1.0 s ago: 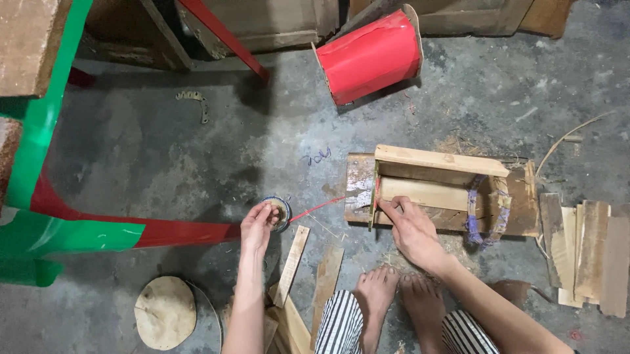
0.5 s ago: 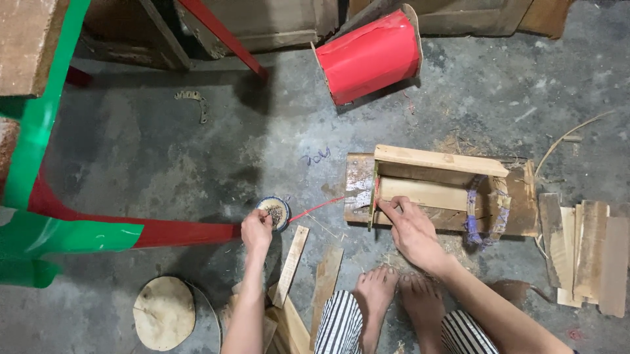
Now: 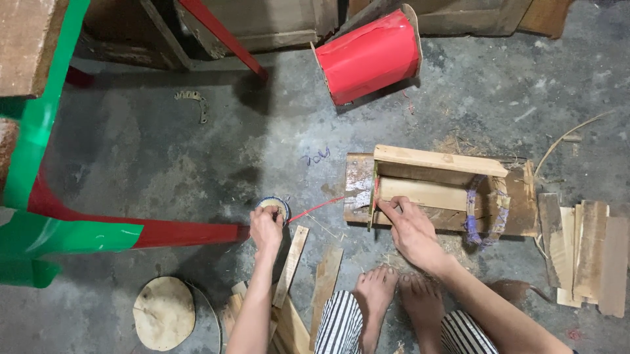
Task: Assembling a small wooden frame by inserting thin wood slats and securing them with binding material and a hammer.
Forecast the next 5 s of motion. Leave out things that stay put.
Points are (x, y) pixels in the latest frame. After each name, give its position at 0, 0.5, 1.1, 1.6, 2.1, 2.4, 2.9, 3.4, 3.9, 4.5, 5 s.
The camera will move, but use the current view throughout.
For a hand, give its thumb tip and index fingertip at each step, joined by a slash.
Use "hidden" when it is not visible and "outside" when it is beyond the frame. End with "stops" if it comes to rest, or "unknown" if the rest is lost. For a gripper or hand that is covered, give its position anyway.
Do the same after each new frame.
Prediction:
small metal nail: hidden hidden hidden hidden (349, 192) (350, 192) (364, 186) stops
left hand: (280, 218)/(276, 212) (278, 211)/(276, 212) (274, 210)/(272, 212) (306, 196)/(300, 190) (343, 194)/(344, 186) (344, 194)/(344, 188) (366, 189)/(365, 185) (365, 190)/(366, 186) (365, 191)/(366, 187) (373, 190)/(372, 189) (367, 191)/(369, 189)

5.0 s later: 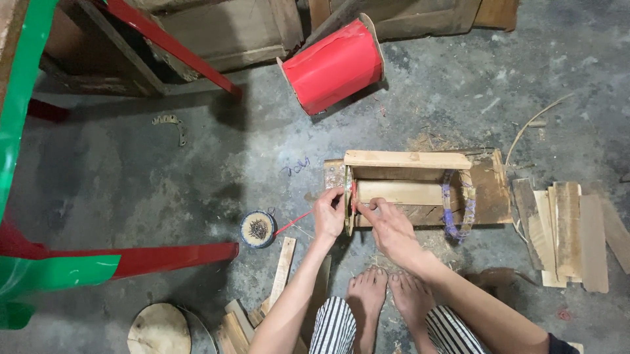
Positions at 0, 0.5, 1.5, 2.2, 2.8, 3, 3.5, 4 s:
right hand: (378, 229)/(358, 210) (378, 230)/(357, 209) (377, 230)/(357, 209) (377, 229)/(357, 208) (378, 242)/(358, 222) (437, 275)/(424, 266) (397, 298)/(395, 273) (391, 294)/(396, 273)

